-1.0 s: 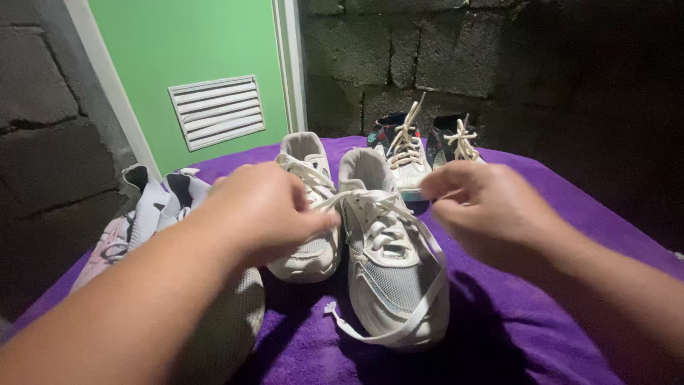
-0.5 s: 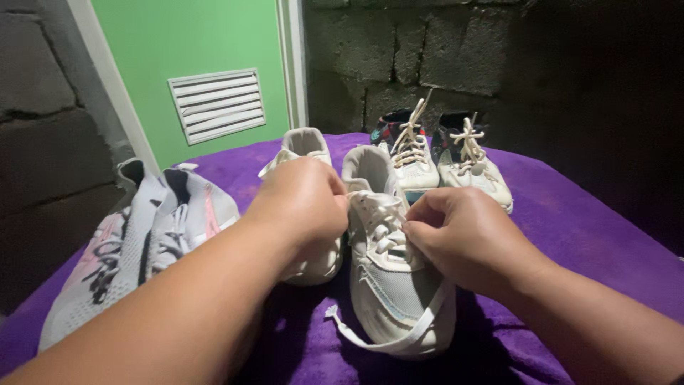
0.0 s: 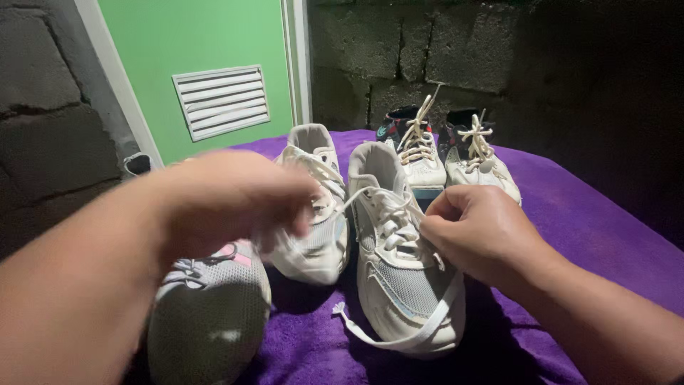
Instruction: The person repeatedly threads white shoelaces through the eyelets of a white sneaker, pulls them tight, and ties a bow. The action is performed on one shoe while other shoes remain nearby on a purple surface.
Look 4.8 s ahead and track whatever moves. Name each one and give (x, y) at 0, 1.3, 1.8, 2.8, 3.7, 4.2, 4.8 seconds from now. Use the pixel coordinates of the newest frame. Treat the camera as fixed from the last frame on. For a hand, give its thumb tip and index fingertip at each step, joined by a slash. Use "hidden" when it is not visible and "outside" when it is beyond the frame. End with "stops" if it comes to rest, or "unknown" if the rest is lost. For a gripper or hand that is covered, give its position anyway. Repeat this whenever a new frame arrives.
white shoelace: (389, 207) (391, 198) (394, 195) (388, 206) (389, 194) (392, 191) (394, 184)
left hand: (312, 190)/(305, 214) (374, 128)/(388, 136) (398, 165)/(390, 152) (386, 170)/(387, 170) (332, 170)/(340, 180) (364, 179)/(359, 176) (364, 171)/(357, 171)
right hand: (422, 223)/(431, 232) (435, 127)/(418, 141) (408, 162)/(395, 167) (390, 190)/(394, 185) (420, 198)/(436, 200) (408, 221)/(413, 225) (420, 188)/(423, 198)

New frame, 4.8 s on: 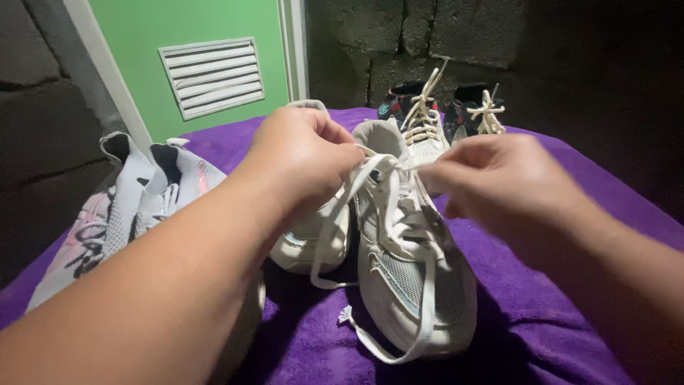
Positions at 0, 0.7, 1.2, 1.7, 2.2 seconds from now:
left hand: (361, 157)/(354, 156) (325, 147)/(317, 156) (306, 153)/(307, 167) (299, 182)/(292, 198) (300, 180)/(289, 204)
right hand: (421, 175)/(424, 186) (452, 141)/(473, 166) (475, 171)/(484, 176) (495, 152)/(516, 158) (461, 167)/(463, 174)

